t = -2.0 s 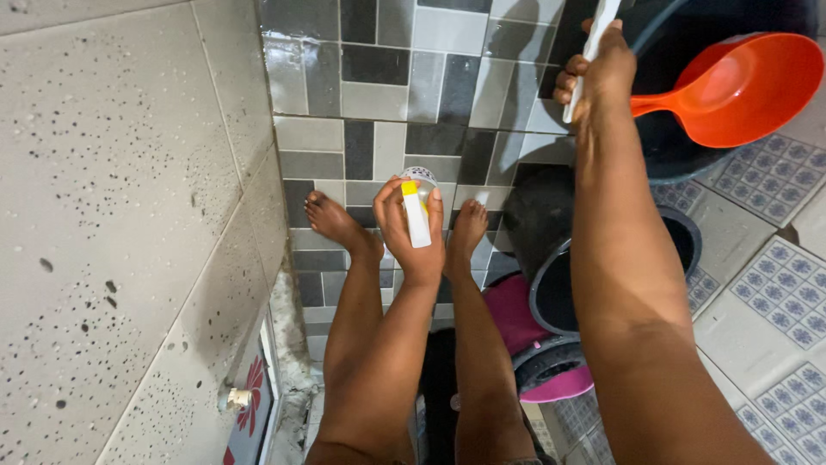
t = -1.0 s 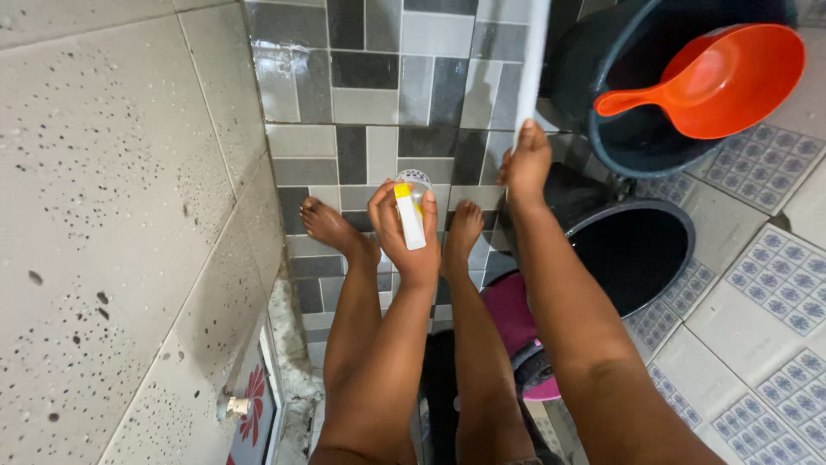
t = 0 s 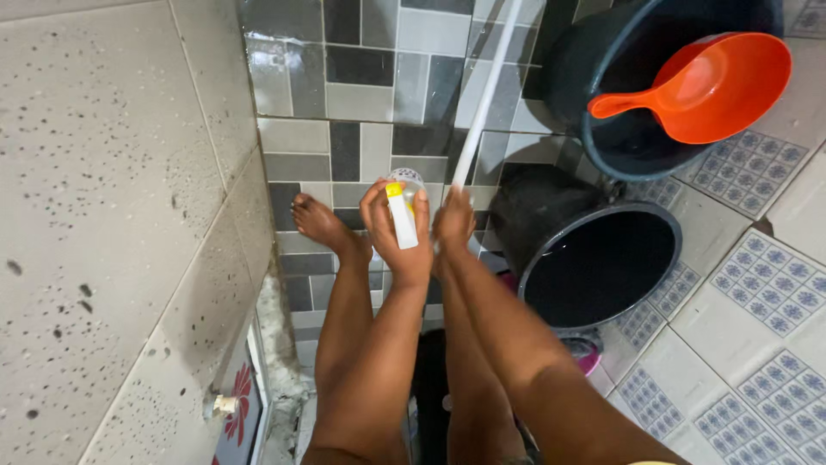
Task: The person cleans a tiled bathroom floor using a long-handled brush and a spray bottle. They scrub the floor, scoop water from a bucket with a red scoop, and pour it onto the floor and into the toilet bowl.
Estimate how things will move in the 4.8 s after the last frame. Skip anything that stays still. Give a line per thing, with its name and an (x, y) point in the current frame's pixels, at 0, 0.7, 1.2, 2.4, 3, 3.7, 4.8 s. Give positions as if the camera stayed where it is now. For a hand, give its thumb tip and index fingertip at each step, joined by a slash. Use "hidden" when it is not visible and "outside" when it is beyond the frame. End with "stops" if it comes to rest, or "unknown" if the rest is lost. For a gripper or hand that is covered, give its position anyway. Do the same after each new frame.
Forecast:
spray bottle with white and yellow nozzle: (404, 211) (406, 212) (435, 231) (441, 256) (436, 258) (424, 252) (406, 239)
white long-handled brush: (490, 84) (528, 106) (521, 120) (509, 132) (532, 103) (520, 125) (418, 108)
left hand: (422, 196)/(403, 186) (425, 196)/(405, 187) (454, 218)/(434, 201) (462, 243)/(443, 230) (457, 245)/(440, 231) (442, 237)/(421, 224) (428, 227)/(402, 214)
right hand: (456, 192)/(451, 200) (506, 193)/(484, 206) (515, 192)/(492, 217) (515, 165)/(490, 192) (538, 110)/(512, 139) (512, 161)/(489, 181) (429, 124)/(422, 136)

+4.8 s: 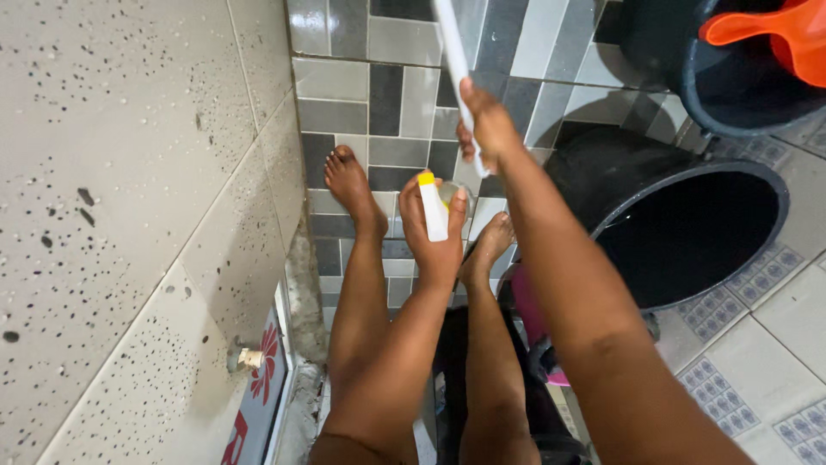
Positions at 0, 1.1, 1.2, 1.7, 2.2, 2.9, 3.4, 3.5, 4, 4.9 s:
spray bottle with white and yellow nozzle: (436, 207) (457, 221) (467, 228) (526, 295) (535, 284) (513, 232) (445, 201) (447, 197) (449, 190) (501, 277)
white long-handled brush: (456, 62) (463, 105) (469, 99) (509, 145) (495, 102) (534, 154) (581, 159) (594, 151) (572, 141) (820, 142)
dark blue water bucket: (742, 65) (734, 87) (734, 80) (623, 36) hidden hidden outside stops
red plastic scoop: (794, 35) (801, 74) (788, 63) (555, 16) hidden hidden hidden hidden hidden hidden
left hand: (462, 195)/(433, 180) (477, 210)/(462, 203) (488, 216)/(473, 208) (553, 290)/(537, 279) (565, 287)/(548, 267) (537, 243)/(523, 224) (478, 187)/(454, 177) (479, 187)/(455, 176) (477, 178)/(451, 163) (540, 273)/(515, 252)
right hand: (467, 81)/(458, 96) (676, 83)/(665, 81) (677, 83)/(666, 81) (590, 40)/(582, 46) outside (532, 192)/(519, 186) (544, 211)/(527, 211) (562, 185)/(544, 185) (532, 167)/(522, 178) (742, 194)/(777, 176)

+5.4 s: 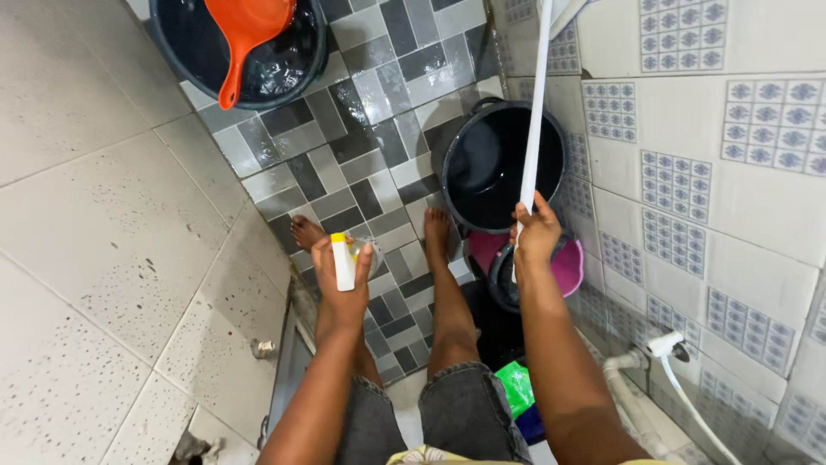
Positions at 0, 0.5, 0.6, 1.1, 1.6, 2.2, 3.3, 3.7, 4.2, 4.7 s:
spray bottle with white and yellow nozzle: (346, 262) (344, 266) (352, 268) (506, 147) (561, 149) (477, 234) (434, 249) (411, 255) (364, 264) (257, 286)
white long-handled brush: (537, 110) (536, 104) (557, 94) (535, 95) (518, 62) (566, 106) (578, 77) (568, 48) (534, 68) (497, 39)
left hand: (368, 247)/(348, 240) (367, 252)/(346, 244) (376, 255)/(355, 245) (540, 155)/(507, 126) (598, 164)/(562, 142) (518, 237)/(492, 215) (472, 252)/(449, 234) (446, 256)/(426, 240) (405, 265)/(377, 249) (312, 278)/(274, 260)
right hand: (515, 201)/(527, 186) (524, 181)/(535, 163) (530, 197)/(546, 180) (500, 206)/(514, 192) (478, 199)/(488, 185) (523, 231)/(531, 221) (554, 195)/(563, 189) (550, 130)/(556, 126) (512, 178)/(514, 180) (464, 143)/(461, 146)

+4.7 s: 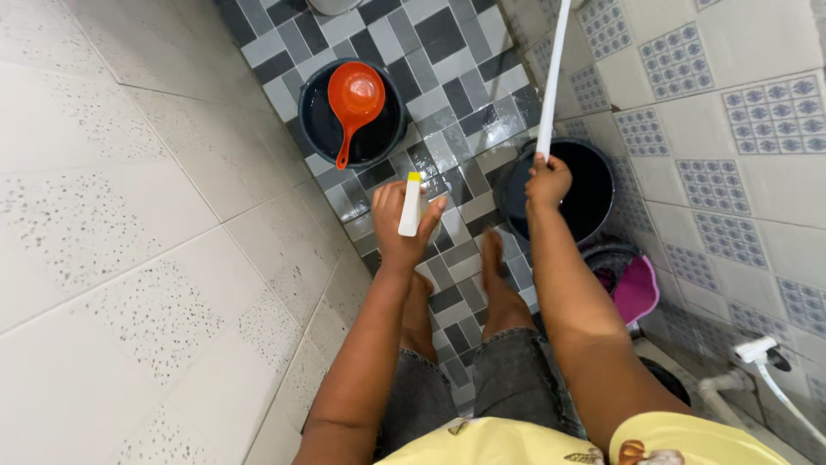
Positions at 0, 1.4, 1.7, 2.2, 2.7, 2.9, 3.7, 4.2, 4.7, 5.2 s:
spray bottle with white and yellow nozzle: (412, 207) (476, 118) (434, 117) (436, 120) (437, 123) (432, 124) (432, 127) (437, 136) (416, 187) (459, 249)
white long-handled brush: (555, 71) (545, 36) outside (534, 13) (516, 15) (531, 1) (527, 9) outside (571, 87) (622, 156)
left hand: (447, 199)/(422, 190) (502, 113)/(478, 109) (461, 111)/(443, 111) (459, 113)/(444, 111) (459, 116)/(444, 114) (456, 117)/(440, 114) (454, 121)/(438, 118) (460, 132)/(443, 127) (444, 186)/(425, 177) (486, 244)/(468, 236)
right hand: (539, 151)/(537, 156) (531, 98)/(531, 112) outside/(537, 17) (541, 53)/(535, 75) (526, 54)/(522, 74) (540, 28)/(537, 52) (534, 54)/(530, 67) outside/(541, 23) (580, 157)/(573, 175) (633, 199)/(627, 215)

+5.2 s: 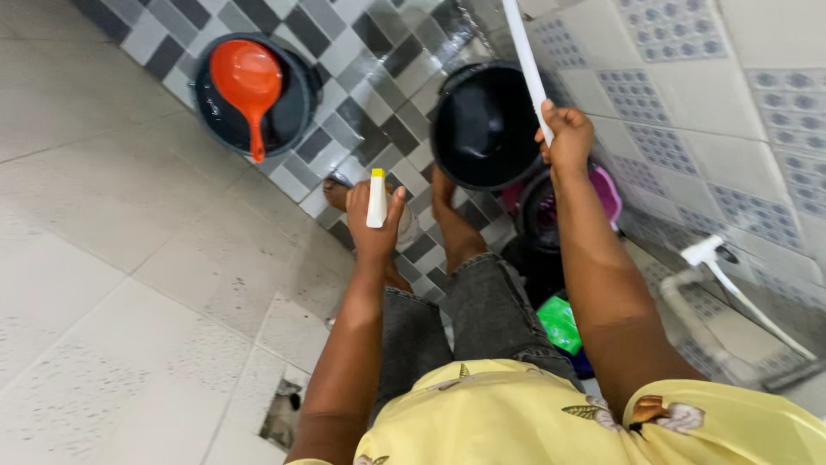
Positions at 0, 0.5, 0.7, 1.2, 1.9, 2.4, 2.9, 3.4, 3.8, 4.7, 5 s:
spray bottle with white and yellow nozzle: (379, 203) (421, 211) (406, 229) (426, 223) (457, 188) (458, 171) (464, 163) (440, 175) (404, 182) (307, 201) (317, 194)
white long-handled brush: (527, 58) (554, 105) (558, 102) (513, 71) (507, 23) (519, 7) (471, 29) (413, 128) (393, 146) (296, 148) (300, 142)
red plastic scoop: (246, 84) (246, 84) (246, 84) (246, 84) (246, 84) (246, 84) (246, 84) (246, 84) (246, 84) (326, 52) (332, 47)
left hand: (405, 191)/(386, 188) (448, 207)/(431, 200) (429, 219)/(414, 215) (448, 214)/(432, 214) (478, 176)/(463, 176) (478, 157)/(462, 159) (481, 152)/(465, 152) (453, 158)/(439, 160) (421, 173)/(404, 167) (316, 178)/(301, 175) (325, 172)/(311, 176)
right hand: (547, 102)/(546, 120) (580, 185)/(576, 199) (584, 182)/(583, 198) (539, 105)/(544, 105) (523, 46)/(522, 27) (540, 15)/outside (478, 57)/(481, 37) (435, 142)/(431, 129) (412, 151)/(410, 141) (295, 119)/(290, 101) (342, 95)/(326, 68)

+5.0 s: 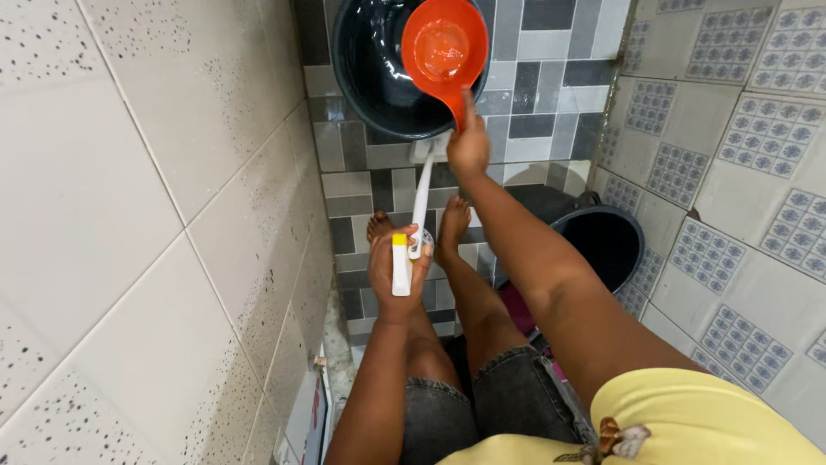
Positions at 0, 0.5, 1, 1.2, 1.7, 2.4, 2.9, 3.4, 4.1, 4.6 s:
spray bottle with white and yellow nozzle: (403, 264) (410, 262) (412, 252) (414, 251) (423, 250) (420, 250) (422, 258) (420, 263) (429, 271) (436, 270)
white long-handled brush: (423, 191) (430, 188) (434, 194) (436, 199) (446, 196) (449, 194) (451, 201) (446, 208) (459, 206) (468, 199)
red plastic scoop: (445, 54) (427, 57) (492, 73) outside (776, 35) outside (612, 218) (810, 184) (532, 100) (504, 94)
left hand: (428, 245)/(410, 239) (437, 247)/(420, 241) (438, 245)/(424, 230) (439, 248)/(426, 231) (448, 247)/(432, 232) (449, 248)/(431, 236) (449, 256)/(434, 239) (449, 257)/(432, 248) (457, 261)/(440, 249) (466, 258)/(448, 248)
right hand: (454, 132)/(462, 98) (439, 119)/(439, 97) (474, 116)/(464, 128) (582, 23)/(568, 38) (584, 113)/(580, 110) (633, 121)/(623, 112) (503, 234)/(497, 230) (644, 205)/(627, 187) (471, 148)/(476, 118) (464, 151)/(459, 138)

